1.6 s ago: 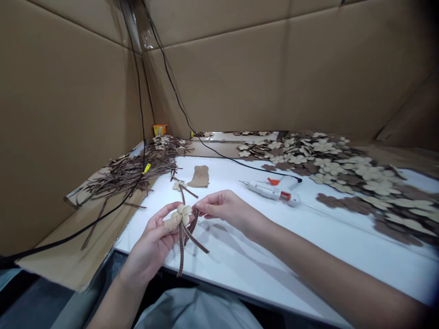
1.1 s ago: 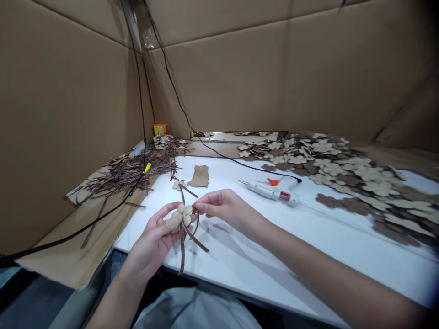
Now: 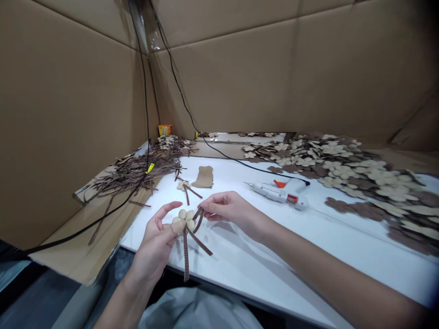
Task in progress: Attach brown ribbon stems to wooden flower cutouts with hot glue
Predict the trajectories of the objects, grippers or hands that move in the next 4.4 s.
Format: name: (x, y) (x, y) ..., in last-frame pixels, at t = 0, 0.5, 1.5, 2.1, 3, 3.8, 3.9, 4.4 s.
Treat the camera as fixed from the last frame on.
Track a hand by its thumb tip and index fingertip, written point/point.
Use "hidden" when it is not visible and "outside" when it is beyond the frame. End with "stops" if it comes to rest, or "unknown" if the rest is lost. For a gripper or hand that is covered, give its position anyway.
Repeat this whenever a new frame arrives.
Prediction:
beige flower with two brown stems: (186, 222) (178, 217) (184, 224) (173, 209) stops
V-shaped brown ribbon stem: (199, 218) (194, 228) (198, 228) (198, 220) (198, 221) (197, 224) stops
left hand: (188, 219)/(178, 202) (184, 216)/(181, 200) (190, 221)/(182, 203) (170, 205)/(170, 198) (164, 219)/(176, 207) (169, 221)/(175, 211) stops

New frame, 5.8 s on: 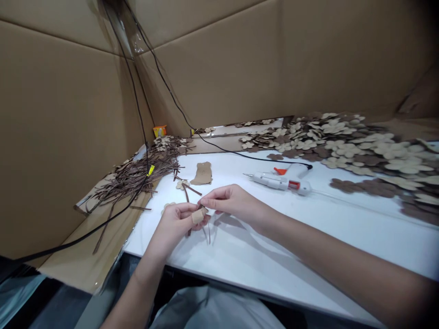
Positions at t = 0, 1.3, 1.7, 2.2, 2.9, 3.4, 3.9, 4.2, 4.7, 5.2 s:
V-shaped brown ribbon stem: (204, 219) (201, 216) (200, 215) (199, 216) (198, 218) (197, 214) (191, 217) (192, 213) (188, 218) (184, 217)
left hand: (209, 210)/(209, 216) (208, 214)/(207, 212) (201, 209)/(204, 214) (201, 209)/(206, 216) (205, 205)/(203, 210) (195, 208)/(204, 209) (203, 206)/(207, 210) (204, 210)/(206, 207) (202, 205)/(203, 209) (198, 203)/(201, 210)

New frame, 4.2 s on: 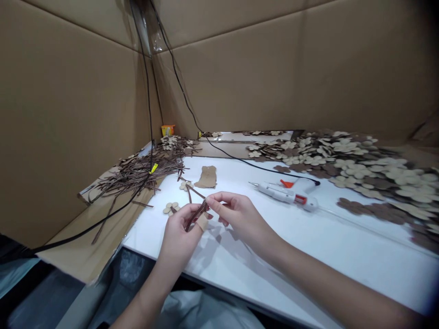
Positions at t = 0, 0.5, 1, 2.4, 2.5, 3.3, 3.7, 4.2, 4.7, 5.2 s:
V-shaped brown ribbon stem: (197, 216) (192, 220) (189, 219) (189, 220) (188, 221) (199, 232) (212, 235) (212, 247) stops
left hand: (209, 213)/(211, 211) (207, 209)/(208, 213) (204, 206)/(206, 213) (203, 210)/(202, 220) (203, 211)/(202, 220) (214, 222)/(212, 234) (227, 233)/(226, 242) (229, 237)/(221, 245) (222, 235)/(218, 243) (226, 235)/(222, 242)
right hand: (207, 198)/(203, 208) (205, 202)/(202, 208) (204, 201)/(202, 208) (237, 244)/(229, 201) (240, 255)/(231, 203) (237, 258)/(237, 224) (225, 227)/(230, 238) (232, 233)/(233, 239) stops

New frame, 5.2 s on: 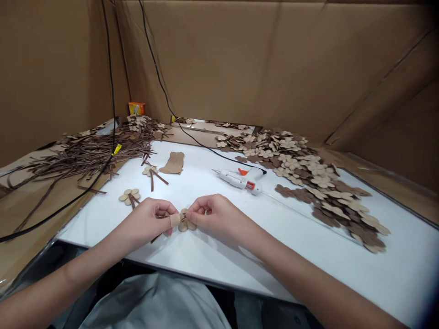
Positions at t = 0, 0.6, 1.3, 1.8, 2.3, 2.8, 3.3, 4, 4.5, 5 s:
V-shaped brown ribbon stem: (167, 228) (167, 231) (170, 230) (175, 228) (169, 230) (170, 226) (170, 225) (165, 223) (160, 218) (161, 221)
right hand: (190, 215)/(187, 222) (191, 219)/(191, 224) (192, 215)/(194, 221) (194, 219)/(195, 222) (192, 219)/(196, 221) (191, 217)/(190, 206) (189, 215)/(190, 204) (189, 216)/(190, 207) stops

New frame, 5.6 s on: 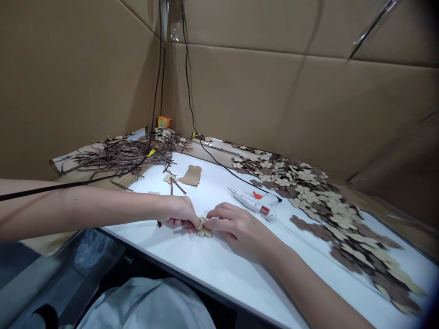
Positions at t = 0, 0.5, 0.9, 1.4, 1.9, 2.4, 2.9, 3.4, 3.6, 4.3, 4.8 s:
V-shaped brown ribbon stem: (178, 225) (177, 225) (173, 224) (174, 223) (175, 220) (177, 220) (195, 223) hidden hidden hidden hidden
left hand: (200, 231)/(193, 231) (199, 231)/(193, 230) (199, 231)/(194, 230) (199, 232)/(193, 228) (199, 231)/(192, 227) (200, 230)/(193, 228) (185, 216)/(176, 221) (193, 229)/(209, 228) stops

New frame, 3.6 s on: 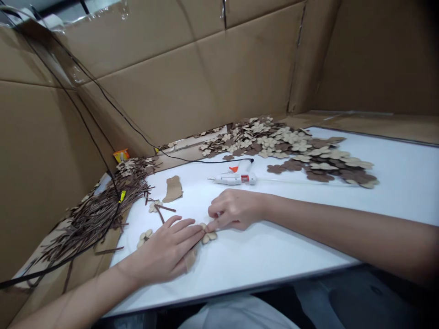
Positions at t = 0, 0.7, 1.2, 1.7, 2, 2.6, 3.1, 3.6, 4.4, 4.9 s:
right hand: (218, 224)/(207, 232) (218, 227)/(208, 234) (216, 229)/(211, 237) (222, 218)/(208, 234) (220, 223)/(205, 237) (224, 216)/(208, 232) (219, 214)/(205, 228) (220, 212)/(207, 226) (214, 213)/(206, 223) (214, 211)/(205, 222)

